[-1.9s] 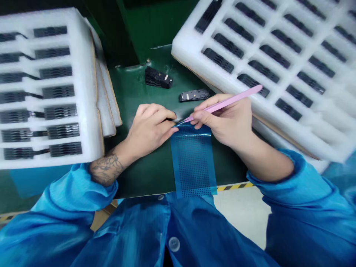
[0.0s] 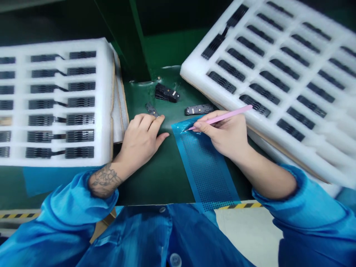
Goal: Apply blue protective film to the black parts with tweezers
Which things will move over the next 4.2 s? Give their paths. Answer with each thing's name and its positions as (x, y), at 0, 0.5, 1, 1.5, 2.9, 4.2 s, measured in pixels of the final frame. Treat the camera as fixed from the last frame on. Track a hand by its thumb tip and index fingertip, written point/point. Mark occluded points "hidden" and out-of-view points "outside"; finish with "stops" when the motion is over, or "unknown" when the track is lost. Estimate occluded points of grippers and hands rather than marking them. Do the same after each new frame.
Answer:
pink tweezers: (220, 118) (221, 118) (216, 115) (213, 116) (220, 118) (205, 160)
blue protective film sheet: (204, 163) (204, 163) (210, 164) (211, 166) (203, 160) (203, 160)
black plastic part: (151, 111) (164, 129) (177, 131) (177, 131) (179, 129) (177, 148)
small stack of black parts: (199, 110) (199, 110) (199, 110) (199, 110) (199, 110) (184, 144)
left hand: (165, 134)/(164, 117) (164, 131)/(168, 122) (174, 140)/(177, 138) (174, 140)/(177, 139) (173, 139)/(178, 136) (176, 154)/(175, 139)
right hand: (191, 123)/(196, 124) (192, 123)/(196, 124) (187, 121)/(192, 122) (186, 121)/(190, 122) (192, 121)/(194, 118) (185, 153)/(194, 162)

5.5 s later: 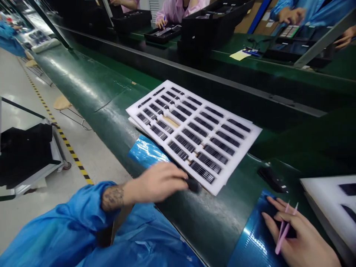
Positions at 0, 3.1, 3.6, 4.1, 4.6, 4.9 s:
pink tweezers: (285, 228) (345, 260) (336, 237) (311, 237) (336, 252) (334, 254)
bunch of black parts: hidden (326, 228) (303, 219) (293, 213) (311, 221) (301, 221)
right hand: (259, 215)/(272, 218) (324, 236)/(322, 241) (317, 234)/(315, 239) (303, 228)/(308, 234) (310, 232)/(316, 239) (307, 233)/(322, 247)

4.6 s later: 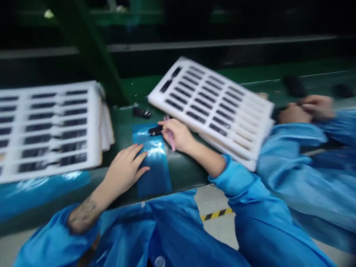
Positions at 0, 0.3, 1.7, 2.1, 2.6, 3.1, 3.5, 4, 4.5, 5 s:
pink tweezers: (170, 135) (168, 137) (162, 145) (168, 135) (165, 138) (166, 139) (167, 134) (175, 128) (172, 128) (172, 128)
blue protective film sheet: (154, 159) (154, 159) (159, 174) (160, 171) (159, 173) (161, 175) (164, 174) stops
bunch of black parts: (156, 131) (154, 135) (143, 133) (148, 135) stops
left hand: (146, 170)/(144, 156) (150, 176)/(150, 160) (140, 147)/(144, 143) (143, 149)/(145, 147) (145, 151)/(145, 149) (145, 151)/(145, 150) (145, 152)/(144, 148) (141, 143)/(143, 140) (142, 145)/(144, 143) (142, 145)/(144, 143)
right hand: (161, 136)/(162, 137) (159, 138)/(165, 139) (153, 151)/(158, 148) (162, 133)/(147, 139) (150, 148)/(150, 144) (149, 147)/(150, 145) (151, 142)/(153, 140) (157, 131)/(160, 131) (154, 132)/(156, 132) (154, 131)/(156, 132)

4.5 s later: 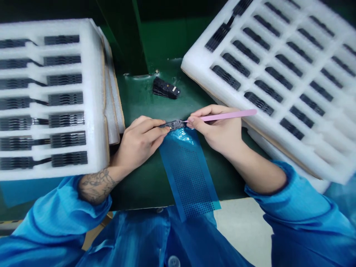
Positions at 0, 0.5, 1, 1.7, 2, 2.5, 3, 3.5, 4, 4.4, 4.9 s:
pink tweezers: (221, 116) (221, 117) (220, 116) (221, 115) (219, 116) (219, 116) (218, 115) (231, 112) (242, 119) (202, 131) (217, 145)
bunch of black parts: (174, 125) (174, 124) (174, 124) (174, 124) (174, 124) (174, 124) (171, 124) (169, 125) (172, 127) (172, 125) (165, 124)
left hand: (166, 134)/(168, 133) (166, 135)/(169, 132) (165, 136)/(169, 132) (165, 135)/(169, 131) (165, 135)/(170, 132) (165, 135)/(170, 131) (164, 133)/(175, 124) (163, 134)/(178, 124) (163, 133)/(169, 126) (162, 132)/(165, 124) (167, 144)/(167, 132)
right hand: (187, 118)/(190, 118) (187, 118)/(190, 119) (189, 118)/(190, 119) (188, 118)/(191, 115) (187, 119)/(189, 117) (187, 118)/(190, 116) (186, 118)/(188, 117) (200, 110)/(200, 110) (226, 113)/(215, 95) (187, 129)/(187, 132) (212, 142)/(179, 134)

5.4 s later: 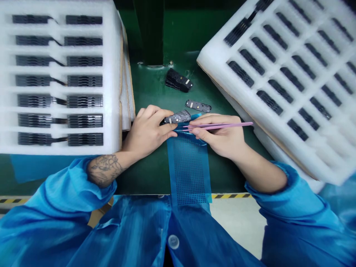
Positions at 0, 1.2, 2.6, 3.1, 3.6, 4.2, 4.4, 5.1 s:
pink tweezers: (218, 127) (229, 115) (229, 111) (200, 130) (218, 119) (220, 126) (217, 125) (214, 130)
blue protective film sheet: (189, 163) (198, 165) (198, 165) (198, 165) (198, 165) (193, 165) stops
left hand: (177, 134)/(176, 126) (178, 138)/(177, 127) (173, 125)/(179, 120) (172, 126)/(177, 121) (169, 125)/(174, 124) (178, 135)/(177, 127) (178, 136)/(178, 126) (178, 140)/(177, 131)
right hand: (190, 132)/(189, 124) (201, 114)/(201, 115) (200, 112)/(200, 112) (187, 127)/(186, 126) (210, 112)/(209, 112) (192, 133)/(191, 123) (193, 132)/(192, 125) (187, 135)/(189, 131)

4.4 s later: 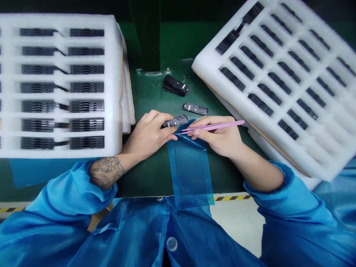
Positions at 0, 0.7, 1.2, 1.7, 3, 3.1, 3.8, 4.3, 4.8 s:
pink tweezers: (212, 127) (210, 131) (211, 129) (211, 128) (211, 128) (211, 128) (211, 130) (222, 121) (223, 116)
blue protective film sheet: (190, 166) (192, 168) (191, 166) (192, 167) (192, 168) (192, 167) (192, 167) (195, 164) (198, 167)
right hand: (190, 134)/(189, 128) (185, 137)/(187, 132) (185, 135)/(187, 133) (185, 135)/(188, 133) (185, 135)/(187, 132) (185, 134)/(187, 133) (184, 136)/(187, 133) (196, 123)/(198, 123) (197, 117)/(201, 120)

